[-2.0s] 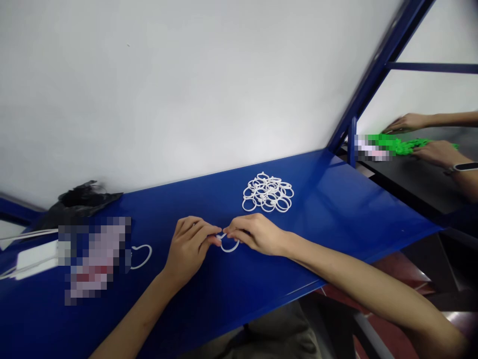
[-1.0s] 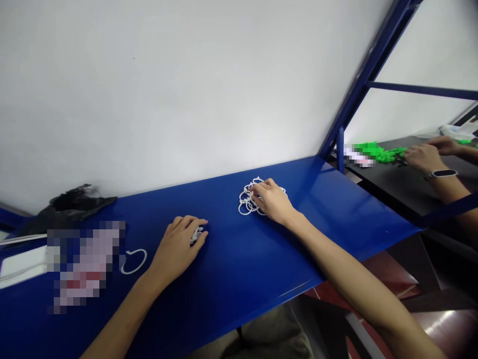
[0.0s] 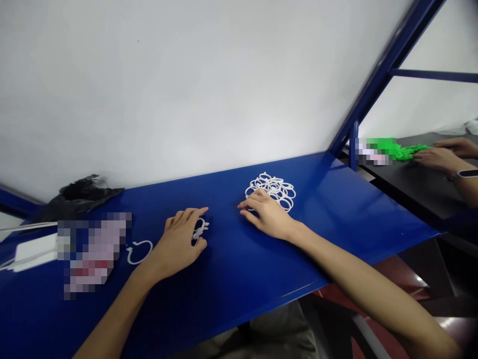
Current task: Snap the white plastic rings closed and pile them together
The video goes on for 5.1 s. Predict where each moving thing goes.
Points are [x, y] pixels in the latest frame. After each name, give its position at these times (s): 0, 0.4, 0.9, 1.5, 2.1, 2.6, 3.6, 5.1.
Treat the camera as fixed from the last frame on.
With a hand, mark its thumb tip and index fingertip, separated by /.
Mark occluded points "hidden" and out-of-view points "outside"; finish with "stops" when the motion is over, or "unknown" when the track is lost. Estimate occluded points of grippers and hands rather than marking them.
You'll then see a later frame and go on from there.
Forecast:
white plastic ring: [200, 228] [209, 222] [218, 223] [225, 222] [229, 219] [232, 234] [267, 191] hidden
white plastic ring: hidden [200, 220] [208, 225] [216, 231] [210, 217] [211, 216] [213, 219] [233, 232]
left hand: [201, 234]/[209, 210] [203, 223]/[210, 208] [217, 226]/[225, 210] [215, 225]/[218, 216] [215, 226]/[219, 217] [219, 229]/[224, 224] [212, 226]/[214, 224] [223, 231]/[225, 228]
right hand: [242, 212]/[238, 210] [243, 210]/[239, 209] [229, 232]/[226, 219] [227, 233]/[232, 227] [229, 226]/[234, 224] [231, 227]/[231, 228] [266, 192]/[262, 194] [235, 225]/[227, 214]

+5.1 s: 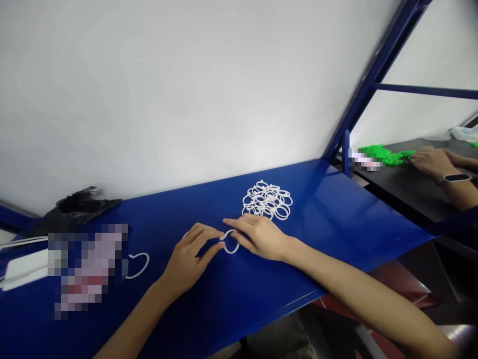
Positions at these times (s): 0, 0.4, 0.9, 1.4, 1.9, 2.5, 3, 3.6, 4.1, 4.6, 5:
white plastic ring: [231, 241] [225, 236] [226, 257] [276, 188] [285, 196] hidden hidden hidden hidden hidden hidden
white plastic ring: hidden hidden hidden [196, 239] [198, 236] [210, 239] [224, 237] [229, 253] [277, 191] hidden hidden
white plastic ring: [137, 265] [137, 265] [137, 265] [137, 265] [137, 265] [137, 265] [137, 265] [137, 265] [150, 250] [162, 236] [195, 229]
left hand: [221, 241]/[222, 237] [219, 240]/[213, 241] [222, 245]/[216, 248] [200, 240]/[208, 225] [206, 233]/[206, 227] [216, 236]/[214, 235] [222, 235]/[216, 238] [220, 240]/[222, 238] [188, 227]/[168, 220] [200, 232]/[194, 222] [208, 233]/[206, 221]
right hand: [233, 234]/[224, 223] [230, 239]/[224, 233] [228, 253]/[225, 253] [280, 189]/[269, 184] [287, 195]/[282, 194] [239, 225]/[235, 219] [225, 243]/[224, 239] [232, 245]/[227, 244] [273, 190]/[270, 191] [283, 187]/[277, 184] [277, 181]/[275, 181]

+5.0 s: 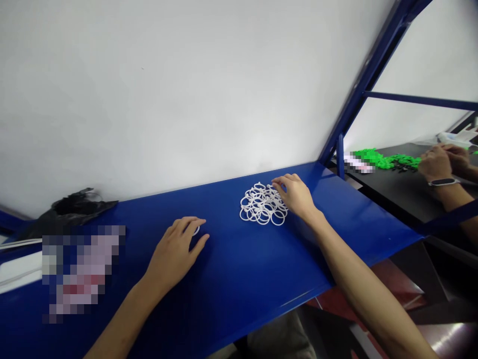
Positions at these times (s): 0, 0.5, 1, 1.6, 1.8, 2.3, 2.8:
white plastic ring: [193, 230] [208, 238] [217, 246] [229, 245] [229, 248] [228, 244] [228, 239]
left hand: [206, 235]/[204, 222] [207, 234]/[209, 223] [212, 247]/[223, 234] [215, 243]/[220, 230] [216, 244]/[222, 237] [215, 239]/[218, 236] [215, 237]/[215, 228]
right hand: [274, 184]/[272, 184] [230, 231]/[227, 225] [226, 250]/[225, 249] [228, 238]/[226, 238] [228, 241]/[225, 242] [229, 238]/[227, 238] [230, 237]/[224, 237]

